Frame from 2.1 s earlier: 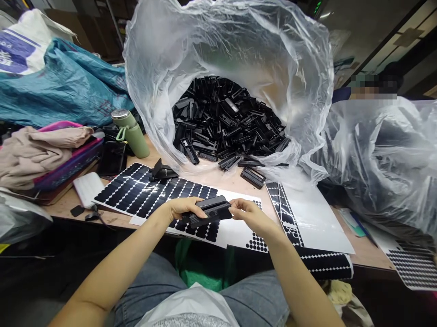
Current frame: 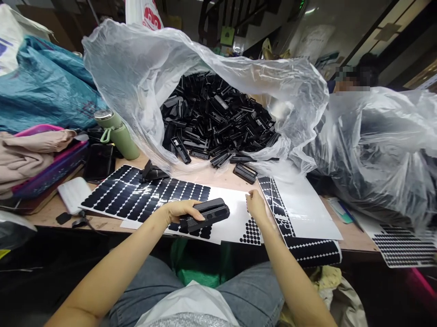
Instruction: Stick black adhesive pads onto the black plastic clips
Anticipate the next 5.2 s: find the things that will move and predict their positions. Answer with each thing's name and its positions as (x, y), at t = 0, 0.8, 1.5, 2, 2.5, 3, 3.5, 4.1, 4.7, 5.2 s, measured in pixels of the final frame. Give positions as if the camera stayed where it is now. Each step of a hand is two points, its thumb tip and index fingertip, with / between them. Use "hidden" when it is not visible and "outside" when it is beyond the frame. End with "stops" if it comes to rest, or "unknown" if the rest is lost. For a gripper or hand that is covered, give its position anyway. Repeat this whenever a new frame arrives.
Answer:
bunch of black plastic clips: (208, 214) (205, 211) (208, 207) (198, 195) (206, 206) (207, 208) (209, 209) (211, 207) (208, 211) (201, 196)
left hand: (203, 220)/(212, 213) (208, 215)/(211, 211) (208, 215)/(212, 208) (201, 187)/(206, 195) (209, 196)/(217, 206) (213, 199)/(218, 208) (214, 201)/(217, 209) (215, 198)/(218, 210) (218, 200)/(221, 210) (209, 195)/(206, 193)
right hand: (245, 195)/(246, 195) (218, 207)/(218, 212) (228, 205)/(230, 211) (226, 200)/(228, 207) (228, 200)/(228, 208) (229, 203)/(229, 209) (237, 200)/(241, 199) (239, 196)/(238, 199) (222, 206)/(220, 210) (223, 203)/(227, 202)

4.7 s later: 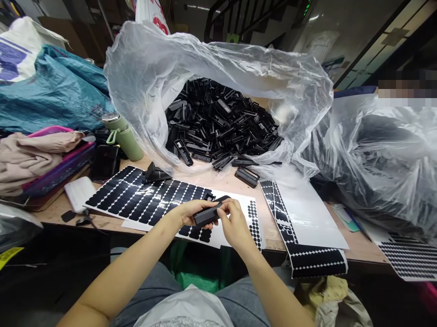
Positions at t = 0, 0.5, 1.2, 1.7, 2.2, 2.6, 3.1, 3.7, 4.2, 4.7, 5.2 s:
bunch of black plastic clips: (208, 213) (202, 199) hidden hidden hidden hidden hidden hidden hidden hidden hidden
black plastic clip: hidden hidden hidden hidden (179, 147) (222, 181) (213, 204) (210, 210) (208, 206) (223, 223) (226, 227)
left hand: (218, 203)/(221, 213) (209, 197)/(207, 195) unknown
right hand: (222, 209)/(220, 213) (223, 206)/(227, 205) (243, 220)/(245, 222) (236, 220)/(237, 225) (248, 220)/(248, 225) (252, 201)/(252, 202) (251, 205)/(251, 206) (235, 204)/(234, 208) (242, 203)/(244, 208) (236, 217)/(227, 214) (235, 220)/(233, 217)

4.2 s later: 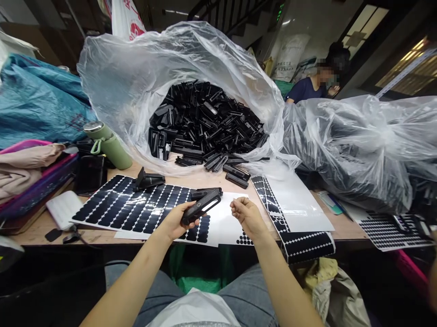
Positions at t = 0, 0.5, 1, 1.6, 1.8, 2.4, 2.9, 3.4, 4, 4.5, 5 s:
black plastic clip: (202, 206) (218, 221) (221, 224) (222, 242) (221, 239) (216, 219) (217, 221) (194, 201) (197, 203) (201, 207) (200, 208)
sheet of black oblong adhesive pads: (145, 209) (145, 209) (145, 209) (145, 209) (145, 209) (145, 209) (145, 209) (147, 207) (148, 207) (154, 210) (154, 210)
left hand: (196, 202)/(201, 206) (219, 214)/(225, 208) (220, 215)/(222, 221) (220, 224)/(218, 233) (219, 222)/(218, 232) (218, 210)/(218, 218) (218, 212)/(219, 221) (189, 199)/(193, 201) (191, 202)/(194, 206) (195, 205)/(196, 209) (195, 205)/(196, 208)
right hand: (234, 200)/(236, 204) (229, 213)/(221, 211) (228, 216)/(226, 214) (225, 226)/(225, 225) (224, 224)/(225, 225) (230, 214)/(230, 219) (229, 216)/(228, 222) (216, 237)/(222, 250) (223, 234)/(222, 243) (218, 209)/(219, 209) (218, 207)/(217, 210)

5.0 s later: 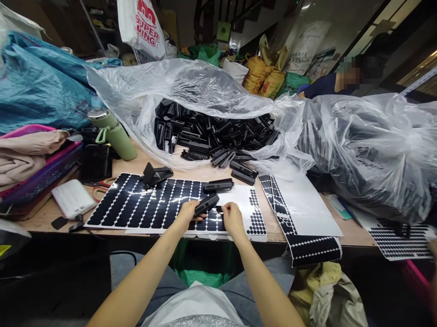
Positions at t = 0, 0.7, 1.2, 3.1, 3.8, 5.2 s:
black plastic clip: (206, 204) (215, 220) (216, 221) (202, 174) (218, 189) (231, 198)
black plastic clip: (218, 187) (218, 187) (218, 187) (224, 180) (221, 201) (226, 215)
left hand: (201, 201)/(202, 205) (217, 209)/(220, 215) (220, 210)/(222, 217) (209, 178)/(204, 179) (215, 197)/(214, 193) (226, 205)/(227, 202)
right hand: (225, 205)/(224, 208) (224, 216)/(224, 222) (225, 217)/(225, 223) (220, 180)/(237, 169) (245, 194)/(250, 189) (231, 215)/(229, 220)

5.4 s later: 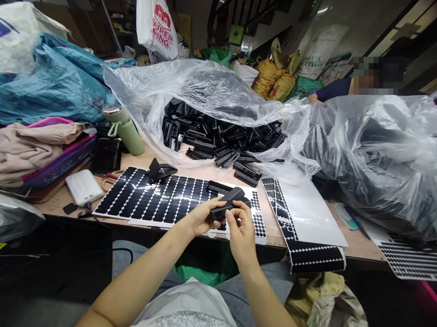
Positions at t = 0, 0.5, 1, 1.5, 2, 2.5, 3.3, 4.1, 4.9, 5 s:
black plastic clip: (219, 188) (219, 188) (219, 188) (219, 188) (219, 188) (219, 188) (219, 188) (219, 188) (215, 199) (214, 199)
left hand: (226, 203)/(227, 201) (226, 205)/(228, 207) (228, 206)/(228, 204) (229, 206)/(229, 204) (229, 206)/(230, 203) (220, 203)/(221, 202) (222, 204)/(222, 201) (211, 282)/(219, 251) (214, 195)/(212, 200) (213, 195)/(212, 199)
right hand: (231, 212)/(228, 218) (235, 213)/(231, 221) (232, 214)/(230, 220) (232, 215)/(229, 220) (230, 216)/(228, 221) (256, 204)/(256, 205) (233, 207)/(232, 212) (247, 205)/(249, 207) (226, 211)/(225, 211) (225, 210)/(224, 213)

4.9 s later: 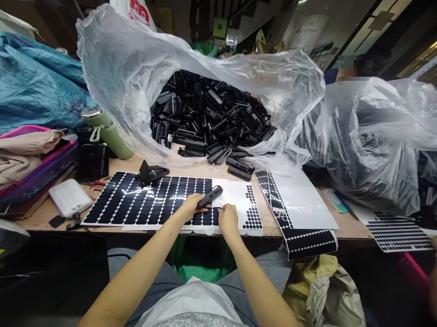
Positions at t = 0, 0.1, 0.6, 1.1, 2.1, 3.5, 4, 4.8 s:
black plastic clip: (210, 197) (209, 197) (212, 206) (215, 209) (215, 209) hidden hidden hidden
black plastic clip: (240, 173) (240, 173) (240, 173) (240, 173) (240, 173) (240, 173) (234, 167) (207, 185)
black plastic clip: (241, 165) (241, 165) (241, 165) (241, 165) (241, 165) (241, 165) (236, 161) (239, 181)
left hand: (208, 194)/(206, 198) (207, 194)/(206, 197) (206, 197)/(205, 201) (209, 199)/(207, 206) (210, 201)/(208, 207) (214, 235)/(206, 243) (236, 164)/(234, 164) (215, 198)/(211, 200)
right hand: (221, 208)/(221, 208) (220, 207)/(219, 210) (233, 203)/(236, 206) (233, 207)/(236, 211) (247, 222)/(247, 224) (227, 205)/(231, 205) (236, 174)/(241, 157) (243, 196)/(244, 196)

